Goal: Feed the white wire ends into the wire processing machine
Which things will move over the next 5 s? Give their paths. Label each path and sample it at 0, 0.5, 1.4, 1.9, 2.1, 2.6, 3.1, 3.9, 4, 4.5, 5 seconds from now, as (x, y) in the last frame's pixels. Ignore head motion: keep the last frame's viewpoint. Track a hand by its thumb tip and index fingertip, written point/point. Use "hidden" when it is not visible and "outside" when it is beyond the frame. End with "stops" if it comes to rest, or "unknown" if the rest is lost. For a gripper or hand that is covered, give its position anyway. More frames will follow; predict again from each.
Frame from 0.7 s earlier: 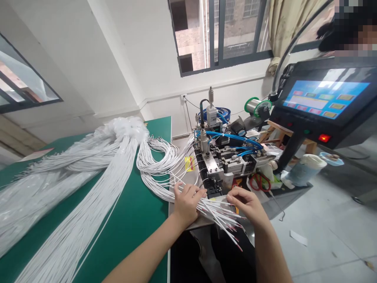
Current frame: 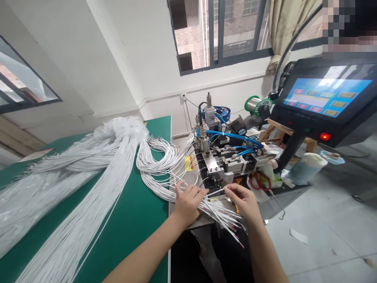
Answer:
white wire: (216, 193) (216, 189) (216, 190) (213, 189) (214, 188) (209, 182) hidden hidden hidden hidden hidden
left hand: (200, 198)/(207, 191) (204, 195)/(208, 191) (200, 199)/(207, 192) (198, 200)/(206, 191) (197, 200)/(206, 191) (199, 197)/(205, 190) (201, 195)/(207, 183) (203, 196)/(208, 191) (204, 196)/(207, 192) (200, 197)/(207, 192) (203, 199)/(206, 195)
right hand: (226, 190)/(225, 191) (226, 185)/(225, 185) (225, 187)/(224, 187) (223, 184)/(226, 191) (222, 184)/(226, 191) (226, 185)/(228, 192) (228, 192)/(229, 198) (220, 211)/(215, 206) (219, 211)/(214, 207) (222, 192)/(220, 193) (227, 186)/(222, 185)

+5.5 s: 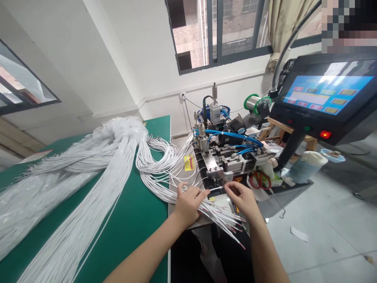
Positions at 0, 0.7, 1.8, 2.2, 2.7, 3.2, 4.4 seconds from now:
white wire: hidden hidden (215, 197) (211, 193) (210, 196) (214, 189) (214, 188)
left hand: (203, 200)/(209, 192) (199, 201)/(207, 190) (198, 197)/(207, 190) (200, 196)/(208, 189) (199, 199)/(204, 198) (195, 200)/(209, 191) (194, 200)/(208, 189)
right hand: (225, 187)/(225, 189) (222, 184)/(226, 191) (225, 194)/(224, 195) (215, 193)/(215, 195) (215, 195)/(217, 199) (222, 185)/(222, 189) (222, 184)/(225, 191)

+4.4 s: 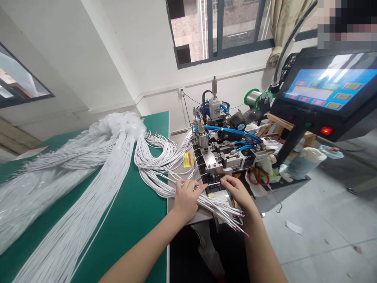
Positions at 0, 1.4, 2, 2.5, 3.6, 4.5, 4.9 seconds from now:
left hand: (193, 196)/(207, 185) (196, 193)/(208, 186) (201, 195)/(211, 188) (200, 196)/(210, 188) (199, 197)/(206, 187) (203, 192)/(208, 186) (203, 192)/(208, 184)
right hand: (221, 180)/(224, 187) (227, 185)/(226, 190) (231, 183)/(229, 183) (232, 181)/(228, 181) (221, 181)/(224, 187) (227, 189)/(228, 192) (224, 189)/(222, 191)

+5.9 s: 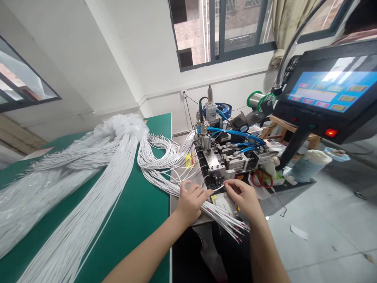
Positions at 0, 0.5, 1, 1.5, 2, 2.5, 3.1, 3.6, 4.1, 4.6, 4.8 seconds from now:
right hand: (226, 185)/(224, 185) (226, 182)/(227, 187) (224, 182)/(227, 189) (225, 182)/(229, 191) (232, 188)/(233, 195) (228, 213)/(217, 211) (222, 209)/(214, 205) (226, 184)/(224, 187) (227, 187)/(223, 190) (227, 183)/(226, 187) (225, 183)/(226, 188)

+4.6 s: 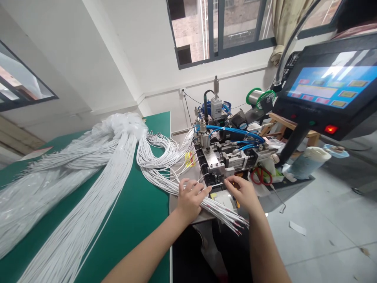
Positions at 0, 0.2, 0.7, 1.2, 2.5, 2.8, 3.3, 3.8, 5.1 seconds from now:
white wire: (216, 185) (216, 184) (215, 185) (210, 176) hidden hidden hidden hidden hidden
left hand: (200, 194)/(212, 187) (199, 194)/(211, 186) (200, 195)/(209, 188) (200, 194)/(206, 183) (207, 195)/(211, 193) (204, 192)/(206, 194) (202, 193)/(209, 187) stops
right hand: (226, 181)/(225, 185) (225, 181)/(225, 186) (224, 180)/(227, 188) (230, 181)/(232, 189) (231, 182)/(227, 181) (231, 183)/(225, 184) (225, 181)/(227, 186) (225, 181)/(229, 189) (221, 204)/(216, 202)

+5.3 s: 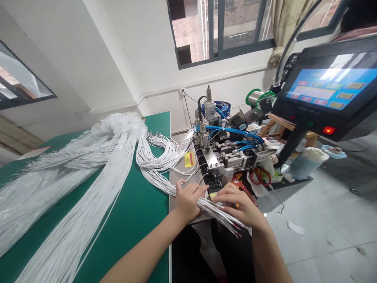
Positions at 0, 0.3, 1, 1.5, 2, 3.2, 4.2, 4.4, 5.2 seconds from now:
right hand: (219, 207)/(212, 202) (222, 188)/(220, 188) (226, 184)/(221, 186) (225, 182)/(224, 185) (223, 180)/(226, 187) (224, 206)/(220, 203) (226, 188)/(225, 190) (226, 185)/(226, 188) (226, 183)/(227, 190)

